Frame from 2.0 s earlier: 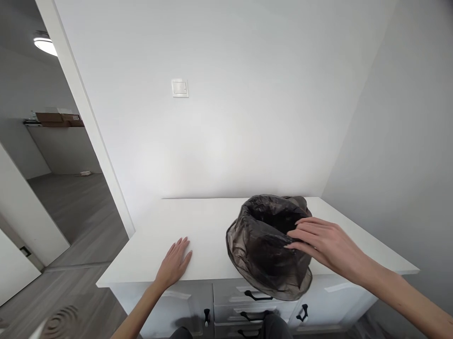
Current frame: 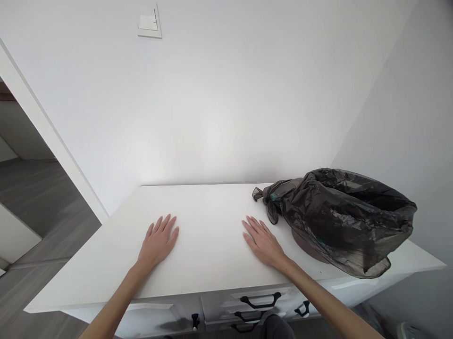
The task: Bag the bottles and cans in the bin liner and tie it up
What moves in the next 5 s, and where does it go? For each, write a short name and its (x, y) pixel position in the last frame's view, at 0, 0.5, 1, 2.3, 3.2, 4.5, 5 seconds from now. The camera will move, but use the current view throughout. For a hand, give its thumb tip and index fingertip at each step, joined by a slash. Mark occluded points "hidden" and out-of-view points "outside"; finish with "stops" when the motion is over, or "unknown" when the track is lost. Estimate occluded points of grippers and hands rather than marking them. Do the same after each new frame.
translucent black plastic bag: (280, 198) (280, 198) (280, 198) (281, 197) (283, 198) (274, 217) (274, 226)
right hand: (245, 235)/(243, 222) (246, 234)/(244, 221) (261, 226)/(258, 216) (265, 221)/(265, 214) (264, 220)/(266, 213) (263, 250)/(259, 243) (260, 244)/(261, 248)

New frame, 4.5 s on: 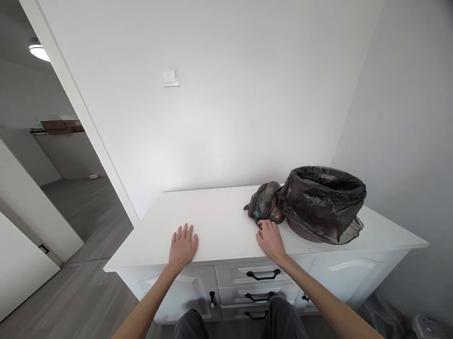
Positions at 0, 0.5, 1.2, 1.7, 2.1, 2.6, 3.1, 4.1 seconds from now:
translucent black plastic bag: (265, 202) (262, 205) (246, 221) (246, 220) (241, 221) (257, 221) (248, 216) (237, 218)
left hand: (196, 236)/(193, 226) (202, 241)/(201, 233) (228, 226)/(224, 225) (226, 238)/(219, 229) (212, 229)/(212, 233) (216, 223)/(218, 227) (235, 234)/(235, 238) (225, 231)/(220, 230)
right hand: (261, 230)/(259, 225) (256, 223)/(258, 225) (246, 202)/(249, 207) (257, 193)/(258, 197) (250, 194)/(250, 199) (262, 245)/(262, 216) (256, 228)/(255, 209) (252, 231)/(252, 210)

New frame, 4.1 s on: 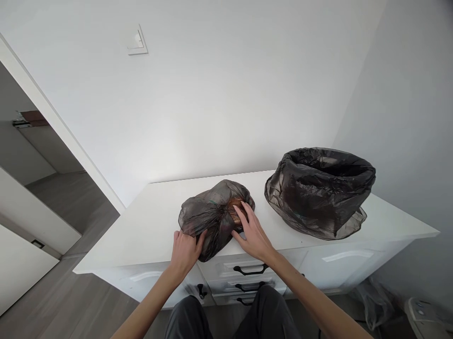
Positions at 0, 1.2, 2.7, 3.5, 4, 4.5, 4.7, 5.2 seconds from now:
translucent black plastic bag: (216, 217) (207, 220) (213, 220) (198, 232) (199, 231) (202, 230) (203, 229) (196, 230)
left hand: (204, 231)/(200, 229) (140, 179)/(133, 188) (204, 211)/(201, 210) (177, 220)/(175, 219) (178, 220)/(177, 223) (185, 220)/(187, 221) (187, 219)/(189, 220) (172, 213)/(171, 209)

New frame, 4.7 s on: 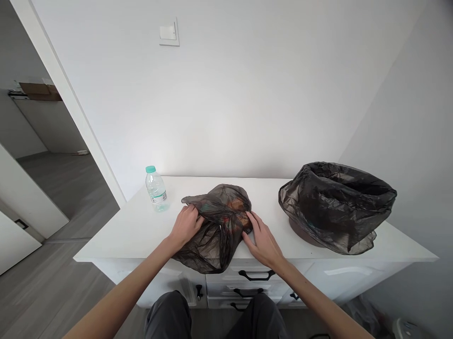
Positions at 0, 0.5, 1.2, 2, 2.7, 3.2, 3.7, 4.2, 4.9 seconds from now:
clear plastic bottle with teal cap: (198, 212) (196, 211) (125, 199) (138, 195) stops
orange drink can: hidden hidden hidden hidden (231, 228) (225, 232) (143, 230) (113, 235) (122, 227)
left hand: (200, 215)/(201, 216) (190, 206)/(188, 203) (116, 179)/(105, 179) (136, 190)/(123, 180) (234, 237)/(228, 205) (233, 243)/(218, 208) (136, 227)/(150, 219) (128, 238)/(113, 227) (186, 265)/(194, 249)
right hand: (245, 232)/(247, 212) (246, 232)/(248, 212) (246, 234)/(247, 214) (247, 233)/(248, 213) (249, 234)/(246, 213) (255, 230)/(247, 222) stops

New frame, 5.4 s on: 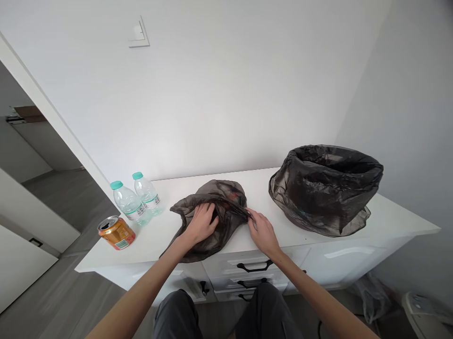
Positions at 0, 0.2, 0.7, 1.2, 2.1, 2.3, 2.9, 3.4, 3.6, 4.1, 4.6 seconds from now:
translucent black plastic bag: (212, 217) (213, 210) (212, 226) (212, 230) (211, 230) (209, 232) (191, 255) (188, 249) (204, 247) (217, 243) (219, 245)
orange drink can: (229, 199) (220, 203) (210, 219) (140, 228) (142, 231) (138, 227) stops
left hand: (216, 216)/(217, 214) (219, 210)/(224, 202) (211, 227)/(208, 208) (137, 238)/(140, 220) (139, 227)/(155, 212) (163, 237)/(169, 220) (158, 229)/(168, 218) (134, 215)/(152, 210) (169, 221)/(160, 207) (205, 249)/(211, 230) (191, 292)/(199, 250)
right hand: (251, 219)/(245, 209) (252, 217)/(247, 207) (255, 216)/(250, 209) (250, 223)/(247, 216) (250, 223)/(246, 217) (248, 228)/(244, 220) (247, 221)/(247, 212) (223, 225)/(225, 213) (241, 222)/(239, 209) (255, 225)/(257, 214) (258, 272)/(249, 239)

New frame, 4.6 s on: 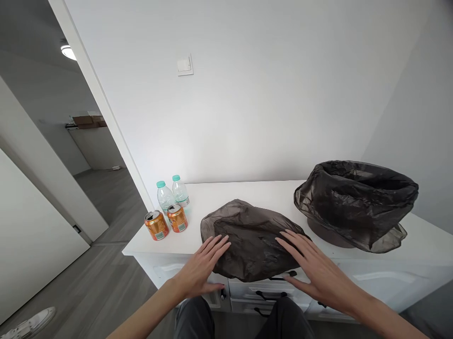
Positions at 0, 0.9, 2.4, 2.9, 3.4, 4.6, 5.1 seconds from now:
translucent black plastic bag: (249, 240) (248, 237) (254, 234) (257, 235) (241, 237) (238, 235) (242, 237)
left hand: (223, 279)/(231, 242) (214, 264)/(215, 248) (226, 220)/(232, 205) (231, 238)/(237, 227) (252, 276)/(258, 257) (221, 233)/(220, 219) (232, 243)/(238, 229)
right hand: (286, 270)/(278, 238) (300, 262)/(282, 246) (288, 238)/(283, 222) (295, 263)/(283, 239) (269, 239)/(257, 223) (253, 230)/(252, 221) (239, 249)/(238, 231)

